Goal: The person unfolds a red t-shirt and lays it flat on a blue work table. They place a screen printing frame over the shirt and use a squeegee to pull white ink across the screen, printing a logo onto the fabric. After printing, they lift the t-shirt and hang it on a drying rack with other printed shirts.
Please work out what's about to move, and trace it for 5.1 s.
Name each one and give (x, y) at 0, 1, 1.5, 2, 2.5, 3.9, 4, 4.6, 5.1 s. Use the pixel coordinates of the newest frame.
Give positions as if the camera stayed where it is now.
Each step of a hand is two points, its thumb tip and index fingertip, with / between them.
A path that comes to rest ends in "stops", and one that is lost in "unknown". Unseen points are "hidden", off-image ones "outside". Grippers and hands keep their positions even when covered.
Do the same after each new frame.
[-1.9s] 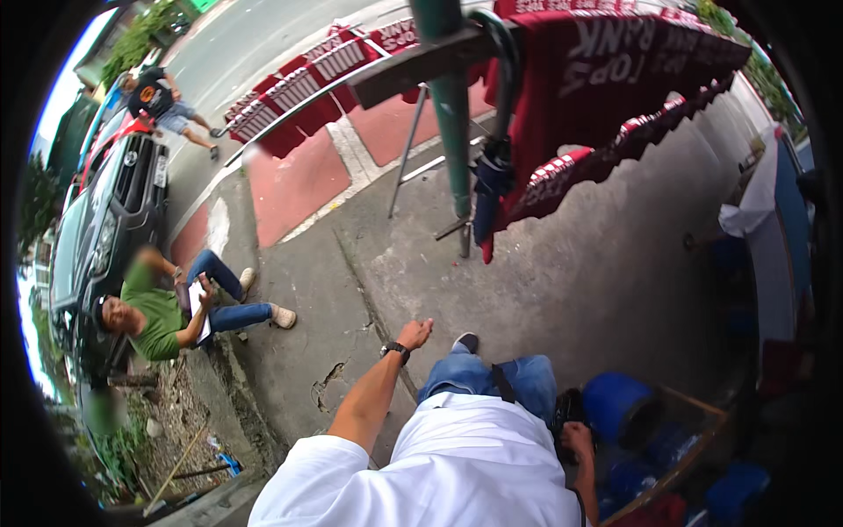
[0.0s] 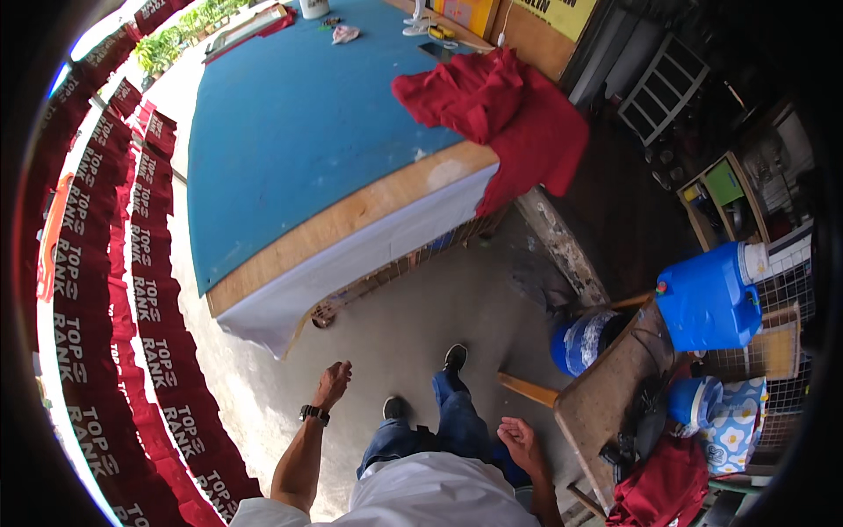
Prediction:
red t-shirt: (520, 121) (531, 87) (541, 74) (538, 86) (543, 79) (555, 95) (553, 103) (541, 126) (578, 101)
left hand: (346, 367)/(350, 374) (477, 79)/(473, 77) (511, 59)/(491, 55) (519, 70)/(521, 58) (533, 73)/(531, 68) (515, 75)/(509, 71) (513, 91)/(507, 86) (521, 97)/(515, 95) (540, 76)/(537, 81)
right hand: (497, 430)/(501, 419) (514, 82)/(516, 89) (508, 74)/(503, 78) (532, 80)/(526, 68) (534, 69)/(530, 60) (565, 70)/(559, 65) (575, 78)/(567, 70) (571, 77)/(565, 76) (612, 57)/(609, 59)

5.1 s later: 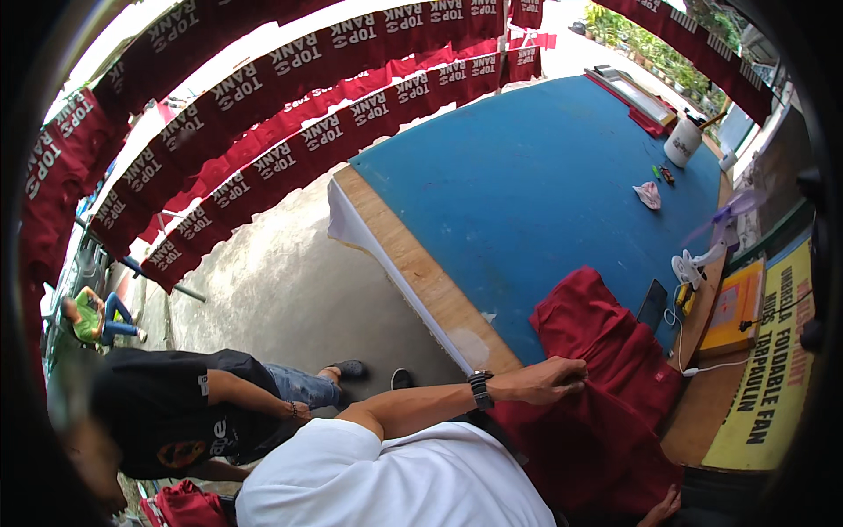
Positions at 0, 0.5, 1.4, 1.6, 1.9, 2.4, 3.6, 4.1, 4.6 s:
red t-shirt: (586, 448) (471, 407) (296, 109) (297, 88) (296, 69) (299, 40) outside (460, 63) (476, 146)
red t-shirt: hidden hidden (330, 167) (320, 148) (318, 124) (334, 83) (405, 24) hidden hidden
left hand: (581, 384)/(577, 383) (385, 256)/(388, 255) (240, 84)/(245, 83) (251, 63)/(255, 61) (271, 44)/(275, 43) (313, 12)/(317, 11) outside (544, 49)/(546, 50) (560, 145)/(562, 148)
right hand: (673, 485)/(674, 482) outside (353, 144)/(355, 137) (339, 115)/(340, 111) (312, 91)/(316, 88) (286, 61)/(290, 68) (322, 6)/(314, 11) (446, 85)/(435, 90) (487, 195)/(482, 202)

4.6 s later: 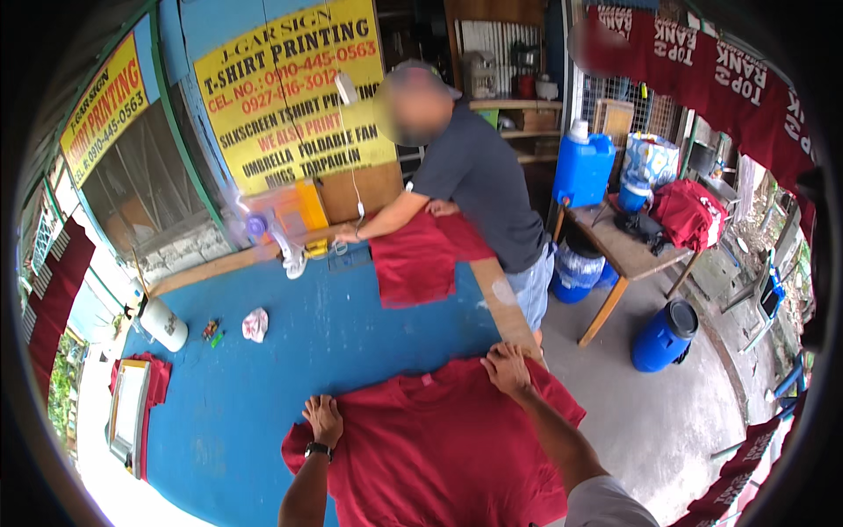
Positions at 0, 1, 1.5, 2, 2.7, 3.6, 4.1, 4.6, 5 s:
red t-shirt: (441, 455) outside hidden hidden hidden (172, 441) (210, 443) (206, 436) (200, 438)
left hand: (333, 403)/(331, 401) outside unknown
right hand: (482, 362)/(489, 360) (569, 464)/(584, 455) unknown

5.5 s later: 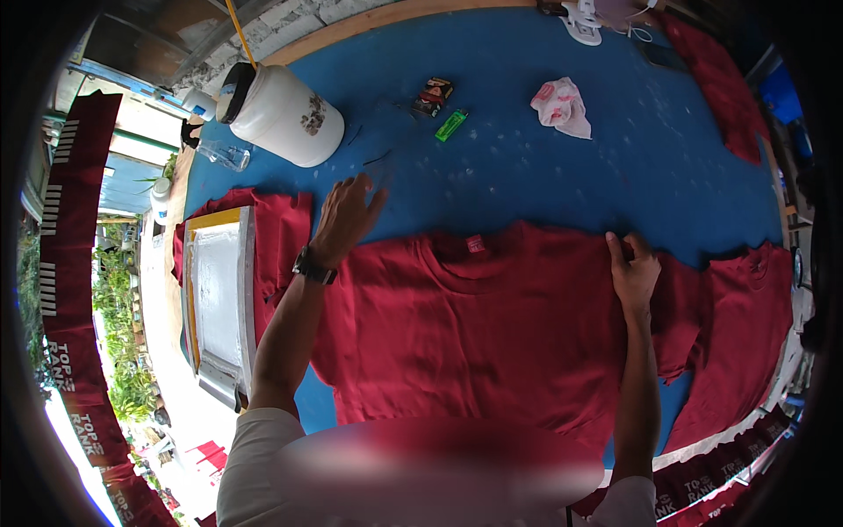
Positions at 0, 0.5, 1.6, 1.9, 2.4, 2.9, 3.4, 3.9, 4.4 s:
red t-shirt: (474, 336) (478, 343) (431, 370) (465, 302) (479, 313) (466, 340) (464, 364) (473, 354) (486, 340)
left hand: (379, 198)/(366, 188) (313, 297)/(311, 296) (95, 443)/(106, 432) (220, 237)/(221, 242) (329, 200)/(323, 203) (334, 417)/(322, 413) (330, 454)/(329, 455) (455, 484)/(445, 468) (557, 365)/(518, 326)
right hand: (612, 237)/(624, 250) (627, 282)/(634, 280) unknown

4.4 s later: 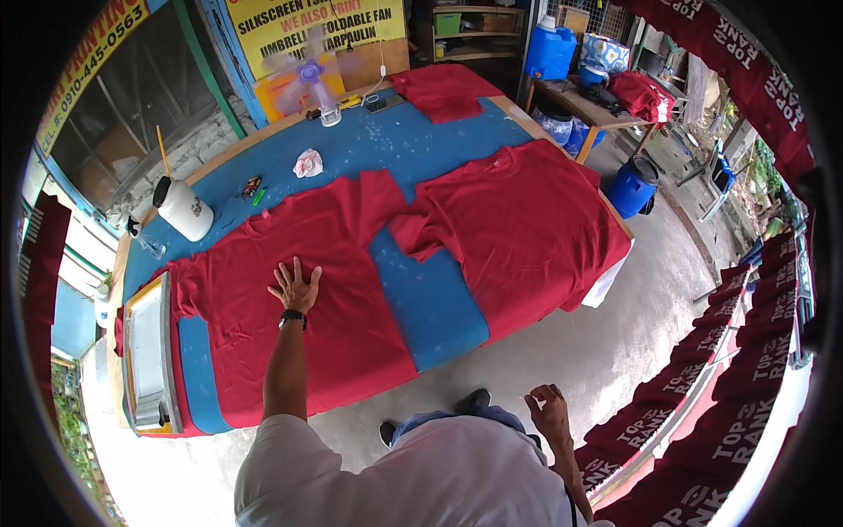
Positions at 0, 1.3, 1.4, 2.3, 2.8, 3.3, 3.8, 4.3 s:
red t-shirt: (527, 237) (527, 237) (527, 237) (527, 237) (527, 237) (527, 237) (526, 229) (573, 225)
left hand: (319, 268)/(293, 258) (284, 308)/(262, 294) (279, 301)/(257, 287) (263, 290)/(238, 285) (270, 372)/(242, 387) (469, 243)/(451, 222) (450, 184)/(429, 174) (498, 194)/(486, 198)
right hand: (525, 397)/(532, 395) (283, 314)/(281, 275) (278, 305)/(278, 266) (286, 309)/(300, 266) (432, 392)/(414, 342) (550, 282)/(533, 263) (557, 150)/(556, 129) (620, 152)/(617, 147)

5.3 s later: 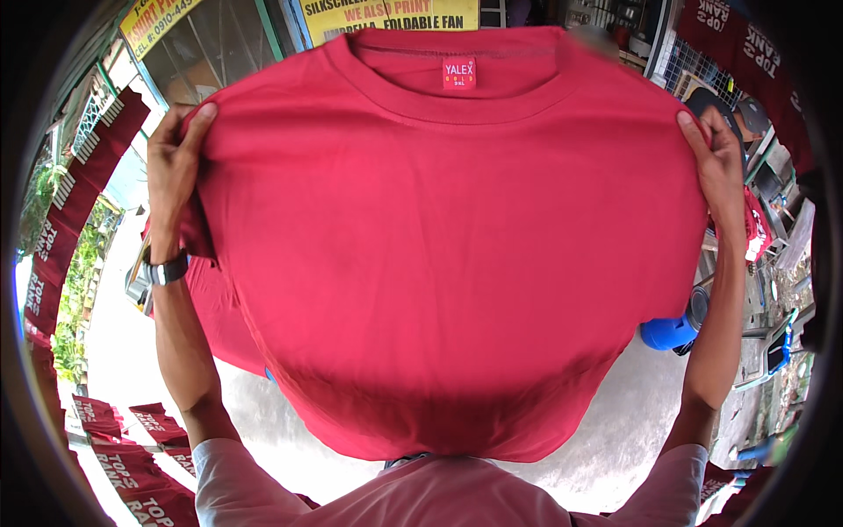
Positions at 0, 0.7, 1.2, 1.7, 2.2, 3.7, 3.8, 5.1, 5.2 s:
red t-shirt: (441, 244) (449, 280) (444, 277) (445, 306) (446, 307) (442, 301) stops
left hand: (211, 113)/(209, 125) (380, 174)/(374, 174) (347, 263)/(332, 247) (312, 366)/(308, 375) (315, 372)/(308, 371) (426, 375)/(398, 342) (406, 387)/(372, 356) (231, 450)/(228, 444) (220, 441)/(220, 437)
right hand: (680, 117)/(704, 146) (535, 183)/(547, 189) (547, 284)/(562, 278) (543, 407)/(554, 408) (548, 409)/(561, 410) (465, 369)/(510, 340) (472, 389)/(521, 359) (213, 336)/(215, 307) (206, 315)/(210, 289)

